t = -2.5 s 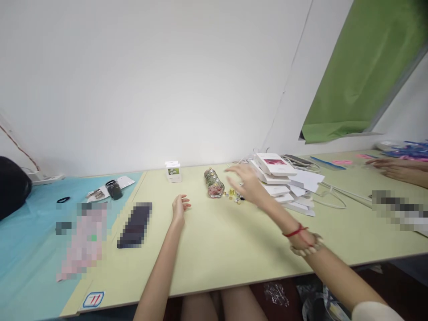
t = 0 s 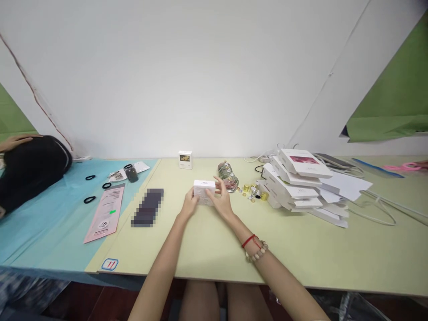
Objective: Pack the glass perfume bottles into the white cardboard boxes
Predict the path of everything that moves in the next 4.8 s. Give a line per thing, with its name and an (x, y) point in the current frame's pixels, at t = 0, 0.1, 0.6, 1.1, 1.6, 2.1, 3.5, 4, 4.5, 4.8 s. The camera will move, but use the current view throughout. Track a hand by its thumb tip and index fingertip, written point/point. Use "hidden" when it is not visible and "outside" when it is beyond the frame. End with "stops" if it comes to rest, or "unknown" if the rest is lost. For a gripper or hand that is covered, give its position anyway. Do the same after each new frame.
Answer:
white box with light green picture: (204, 191) (206, 190) (209, 192) (203, 189) (202, 188) (202, 189) (195, 186) (186, 181) stops
glass perfume bottle: hidden hidden hidden hidden hidden hidden (205, 188) (210, 195) stops
small silver spray cap: hidden hidden hidden hidden hidden hidden hidden (211, 185) (214, 184) (231, 206)
left hand: (199, 199)/(201, 190) (206, 199)/(203, 187) (219, 202)/(206, 184) (209, 199)/(210, 183) (204, 196)/(203, 179) (206, 198)/(207, 182) (199, 194)/(202, 179) (198, 192)/(195, 174) (218, 202)/(217, 189) (217, 201)/(215, 189)
right hand: (208, 191)/(213, 179) (210, 190)/(213, 183) (212, 191)/(216, 190) (207, 197)/(208, 182) (214, 191)/(208, 182) (209, 194)/(212, 189) (211, 190)/(209, 184) (212, 188)/(209, 185) (216, 185)/(214, 181) (236, 176)/(237, 173)

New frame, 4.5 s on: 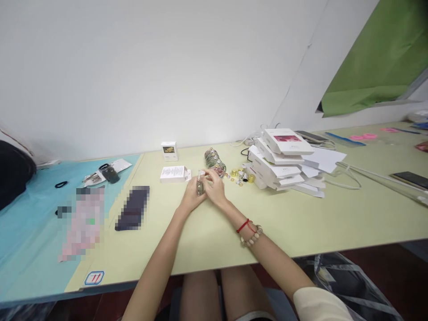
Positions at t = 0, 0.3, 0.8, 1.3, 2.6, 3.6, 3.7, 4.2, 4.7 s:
white box with light green picture: (173, 174) (173, 174) (173, 174) (173, 174) (173, 174) (173, 174) (173, 174) (182, 181) (183, 184)
glass perfume bottle: (200, 185) (199, 186) (199, 187) (199, 187) (199, 187) (218, 179) (219, 178) (218, 173) (220, 177)
small silver spray cap: (202, 174) (220, 194) (220, 194) (220, 194) hidden hidden hidden hidden hidden
left hand: (207, 191)/(204, 179) (206, 191)/(203, 179) (234, 220)/(226, 191) (236, 215)/(235, 207) (228, 207)/(232, 199) (201, 187)/(199, 175) (194, 185)/(192, 173) (191, 182)/(185, 174) (178, 181)/(170, 181)
right hand: (203, 175)/(201, 170) (222, 163)/(224, 159) (228, 171)/(229, 168) (231, 172)/(231, 169) (236, 172)/(235, 172) (216, 184)/(218, 176) (218, 183)/(220, 173) (212, 175)/(217, 169) (196, 189)/(196, 180)

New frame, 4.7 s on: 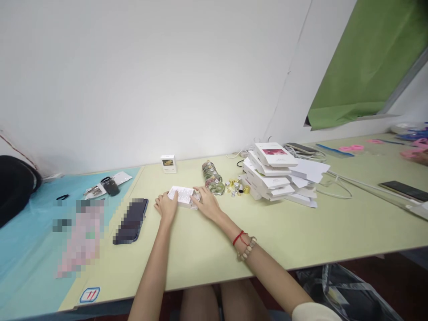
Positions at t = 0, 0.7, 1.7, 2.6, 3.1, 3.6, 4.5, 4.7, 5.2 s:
white box with light green picture: (181, 195) (179, 196) (177, 198) (168, 194) (175, 196) (177, 195) (224, 151) (286, 131) (281, 146)
white cardboard insert: (196, 197) (194, 203) (191, 199) (196, 184) (334, 137) (329, 146) (315, 170) hidden hidden
left hand: (176, 193)/(169, 192) (191, 198)/(190, 190) (197, 208)/(190, 187) (185, 196)/(175, 180) (191, 202)/(184, 187) (193, 199)/(182, 183) (196, 196)/(179, 180) (192, 196)/(181, 181) (190, 196)/(183, 183)
right hand: (193, 200)/(193, 191) (195, 205)/(196, 207) (194, 201)/(193, 203) (212, 176)/(209, 179) (354, 154)/(354, 156) unknown

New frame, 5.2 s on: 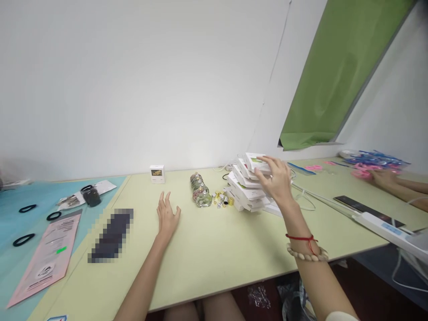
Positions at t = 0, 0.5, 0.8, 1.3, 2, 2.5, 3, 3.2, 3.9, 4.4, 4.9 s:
white box with light green picture: (258, 162) (239, 187) stops
closed white box with yellow picture: (157, 174) (157, 174) (157, 174) (157, 174) (157, 174) (156, 173) (159, 175) (159, 184) (158, 198) stops
left hand: (178, 207)/(171, 193) (162, 203)/(153, 196) (154, 201)/(151, 196) (156, 199)/(155, 197) (151, 202)/(151, 199) (153, 200)/(153, 197) (154, 196)/(146, 193) (162, 194)/(139, 191) (169, 203)/(150, 195) stops
right hand: (256, 170)/(256, 160) (167, 217)/(166, 203) (157, 199)/(166, 188) (158, 198)/(162, 193) (157, 194)/(170, 181) (162, 179)/(167, 176) (160, 185)/(164, 185) (161, 196)/(165, 194) (264, 190)/(258, 167) (257, 188)/(253, 172) (247, 163)/(243, 161)

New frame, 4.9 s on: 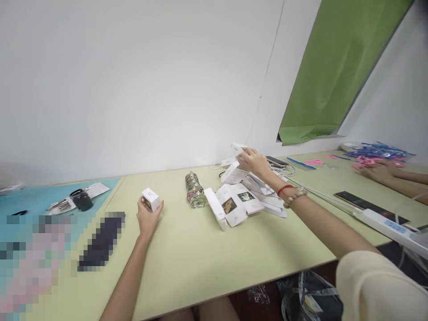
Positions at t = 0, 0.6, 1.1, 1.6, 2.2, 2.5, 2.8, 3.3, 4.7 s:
white box with light green picture: (215, 209) (208, 216) (210, 199) hidden hidden hidden hidden hidden hidden
open white box with yellow picture: (231, 206) (236, 211) (241, 215) (233, 219) stops
white box with dark green picture: hidden (209, 180) (209, 180) (209, 180) (207, 178) (208, 166) (214, 171) (208, 178) (208, 178)
right hand: (242, 161)/(239, 158) (218, 232)/(205, 197) (216, 216)/(206, 214) (225, 195)/(223, 178) (209, 191)/(211, 171) (209, 178)/(210, 168) (217, 170)/(219, 163) unknown

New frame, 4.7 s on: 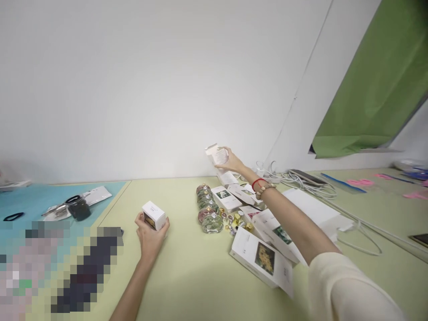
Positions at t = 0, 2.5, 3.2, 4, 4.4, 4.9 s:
open white box with yellow picture: (262, 259) (262, 259) (262, 259) (254, 254) (247, 255) (260, 250)
open white cardboard box: (217, 155) (224, 175) (223, 181) stops
right hand: (217, 167)/(224, 150) (220, 180)/(228, 169) (218, 157)/(214, 161) (263, 290)/(246, 237) (251, 280)/(238, 250) (279, 223)/(281, 204)

